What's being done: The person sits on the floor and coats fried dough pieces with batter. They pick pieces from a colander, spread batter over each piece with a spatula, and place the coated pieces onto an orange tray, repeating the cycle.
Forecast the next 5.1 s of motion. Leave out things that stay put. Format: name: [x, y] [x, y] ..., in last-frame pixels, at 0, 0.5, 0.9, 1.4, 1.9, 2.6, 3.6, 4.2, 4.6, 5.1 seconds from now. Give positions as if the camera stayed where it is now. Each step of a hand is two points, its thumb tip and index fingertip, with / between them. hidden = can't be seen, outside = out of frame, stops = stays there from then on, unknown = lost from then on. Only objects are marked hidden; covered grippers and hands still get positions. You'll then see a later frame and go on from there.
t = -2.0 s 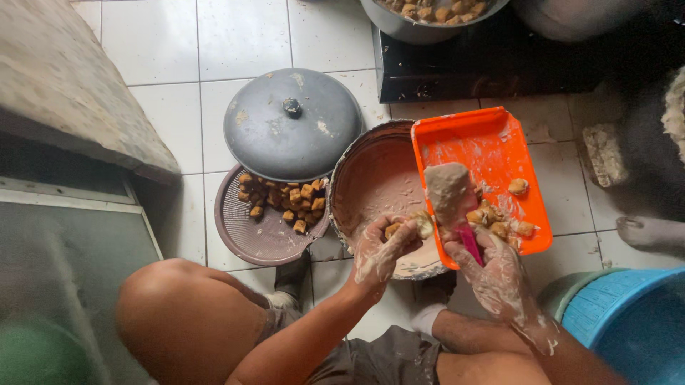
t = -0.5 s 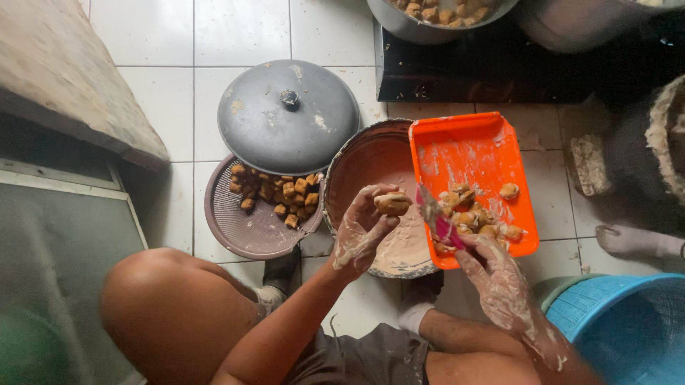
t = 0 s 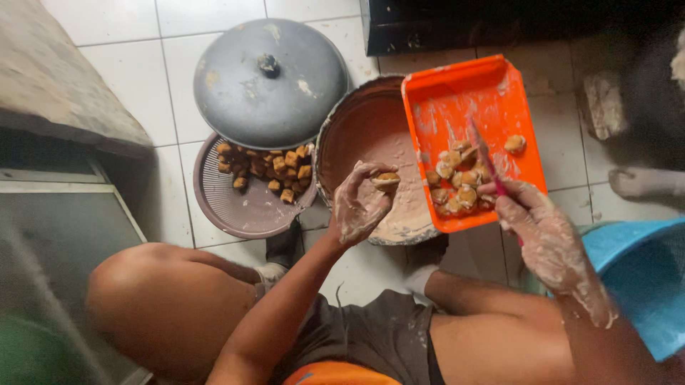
pink spatula: [487, 163] [556, 150] [575, 149] [565, 142] [412, 193] [368, 196] [451, 155] [492, 174] [471, 182] [464, 186]
fried dough piece: [385, 180] [499, 177] [506, 151] stops
fried dough piece: hidden hidden hidden hidden hidden hidden [393, 171] [456, 224] [416, 185] [433, 189]
left hand: [388, 196]/[384, 173] [502, 201]/[496, 159] [440, 207]/[416, 179] [446, 202]/[434, 169] [302, 169]/[284, 150] [288, 162]/[272, 164] [399, 165]/[395, 170] [460, 223]/[464, 224] [418, 184]/[414, 181] [432, 202]/[439, 163]
right hand: [498, 202]/[485, 194] [556, 199]/[543, 183] [572, 199]/[557, 186] [565, 198]/[549, 188] [434, 216]/[428, 220] [374, 206]/[372, 196] [441, 208]/[454, 191] [478, 220]/[478, 213] [485, 207]/[461, 218] [483, 208]/[482, 197]

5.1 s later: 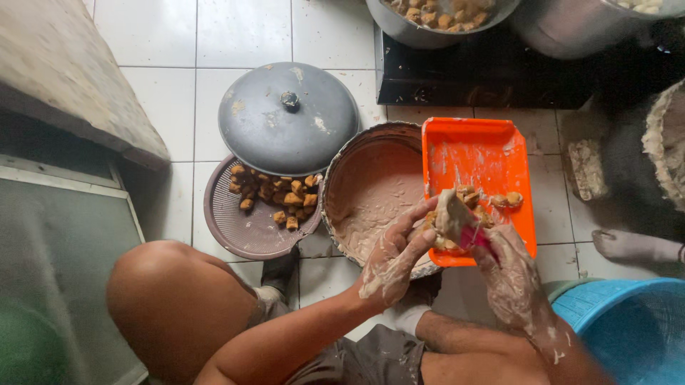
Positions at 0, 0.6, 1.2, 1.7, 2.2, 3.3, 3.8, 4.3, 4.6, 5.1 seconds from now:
pink spatula: [460, 225] [492, 219] [445, 235] [549, 221] [559, 225] [344, 232] [389, 200] [471, 213] [458, 217] [461, 210]
fried dough piece: [432, 225] [414, 207] [401, 222] [406, 254] [490, 203] [490, 203] [490, 203] hidden hidden hidden
fried dough piece: hidden hidden hidden hidden hidden hidden [294, 194] [438, 251] [431, 251] [436, 262]
left hand: [433, 234]/[439, 200] [416, 223]/[415, 200] [405, 225]/[404, 209] [405, 263]/[415, 239] [458, 234]/[461, 211] [292, 216]/[285, 210] [298, 199]/[283, 192] [426, 255]/[436, 241] [434, 256]/[441, 242] [428, 263]/[431, 260]
right hand: [477, 246]/[476, 237] [502, 244]/[513, 234] [462, 259]/[461, 246] [548, 255]/[523, 249] [563, 261]/[521, 262] [343, 239]/[341, 230] [400, 231]/[396, 224] [442, 265]/[455, 250] [441, 270]/[447, 252] [448, 262]/[450, 248]

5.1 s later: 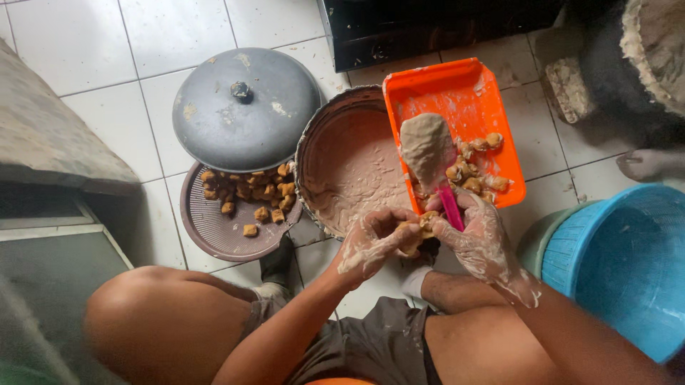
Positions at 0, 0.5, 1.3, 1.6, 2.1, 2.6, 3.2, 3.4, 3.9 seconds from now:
pink spatula: [435, 166] [409, 185] [436, 182] [402, 205] [470, 171] [533, 148] [398, 205] [384, 213] [364, 215]
fried dough piece: [420, 226] [368, 186] [358, 181] [357, 195] [364, 195] hidden hidden hidden hidden
left hand: [410, 228]/[415, 224] [372, 184]/[370, 181] [364, 188]/[354, 170] [381, 204]/[363, 177] [370, 205]/[362, 184] [473, 200]/[462, 153] [255, 193]/[233, 185] [264, 203]/[242, 194] [256, 207]/[222, 199]
right hand: [431, 223]/[431, 208] [445, 213]/[432, 210] [466, 207]/[470, 187] [441, 228]/[443, 210] [501, 203]/[473, 217] [553, 191]/[518, 205] [423, 226]/[416, 217] [409, 216]/[407, 212] [380, 229]/[382, 224]

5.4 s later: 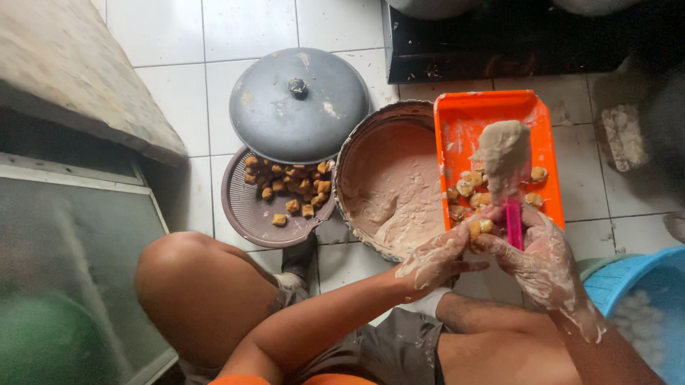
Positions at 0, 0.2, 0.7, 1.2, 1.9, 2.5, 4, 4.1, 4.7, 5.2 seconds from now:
pink spatula: [507, 176] [494, 183] [483, 179] [505, 169] [460, 191] [479, 191] [576, 170] [572, 172] [396, 227] [372, 228]
fried dough piece: [479, 227] [466, 224] [451, 231] [462, 224] [414, 194] [437, 197] [486, 169] [488, 166] [503, 149] [503, 149]
fried dough piece: [279, 219] [279, 219] [279, 219] [279, 219] [279, 219] [279, 219] [279, 219] [279, 219] [279, 219] [309, 202]
left hand: [462, 230]/[489, 226] [469, 233]/[479, 216] [462, 237]/[455, 215] [461, 228]/[464, 215] [423, 191]/[426, 186] [439, 219]/[429, 162] [496, 210]/[494, 168] [459, 209]/[466, 174] [300, 207]/[278, 196] [307, 211]/[296, 205]
right hand: [487, 241]/[491, 221] [472, 244]/[478, 226] [467, 244]/[472, 222] [487, 233]/[489, 212] [485, 224]/[464, 226] [506, 218]/[519, 206] [590, 216]/[551, 223] [591, 216]/[550, 224] [409, 243]/[406, 227] [383, 238]/[378, 231]

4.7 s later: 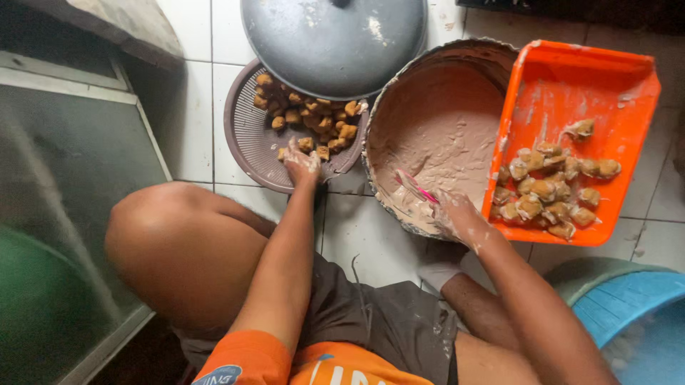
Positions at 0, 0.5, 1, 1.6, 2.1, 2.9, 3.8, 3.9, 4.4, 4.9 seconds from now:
pink spatula: [417, 189] [392, 185] [524, 199] [605, 225] [600, 206] [612, 190] [635, 241] [646, 249] [646, 265] outside
fried dough piece: [284, 154] [326, 145] [381, 133] [518, 227] [490, 207] [519, 213] [548, 204] [538, 201] [467, 132] [543, 162]
left hand: [314, 144]/[290, 127] [320, 151]/[309, 141] [388, 135]/[375, 127] [503, 225]/[506, 240] [469, 208]/[480, 215] [495, 213]/[501, 201] [504, 214]/[514, 168] [507, 211]/[514, 164] [456, 152]/[458, 126] [546, 187]/[534, 152]
right hand: [428, 209]/[429, 191] [402, 200]/[397, 190] [502, 219]/[501, 222] [524, 237]/[534, 223] [492, 242]/[515, 203] [531, 206]/[514, 200] [576, 214]/[574, 199] [586, 218]/[593, 198] [585, 226]/[596, 213] outside

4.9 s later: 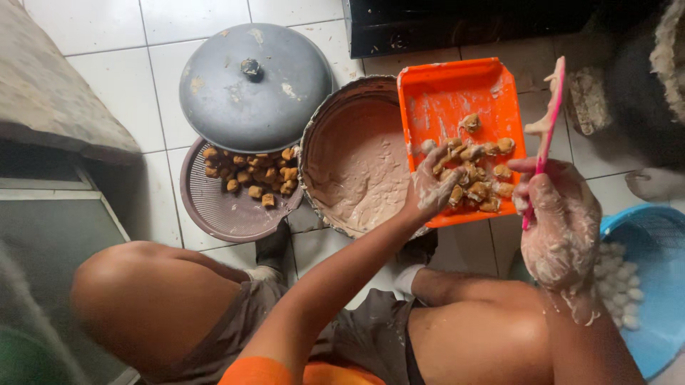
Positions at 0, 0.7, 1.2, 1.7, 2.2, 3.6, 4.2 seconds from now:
pink spatula: [547, 134] [569, 99] [579, 96] [459, 139] [356, 215] [364, 223] [364, 223]
fried dough piece: [447, 153] [471, 122] stops
small white ball: [428, 147] [428, 147] [428, 147] [428, 147] [428, 147] [434, 123] outside
left hand: [461, 173]/[444, 148] [447, 150]/[445, 130] [432, 159]/[440, 136] [359, 172]/[366, 148] [283, 245]/[285, 200] [287, 254]/[293, 203] [293, 257]/[297, 204]
right hand: [544, 179]/[536, 164] [555, 178]/[539, 167] [552, 175]/[537, 154] [482, 179]/[456, 184] [373, 217]/[364, 204] [440, 104]/[431, 109] outside

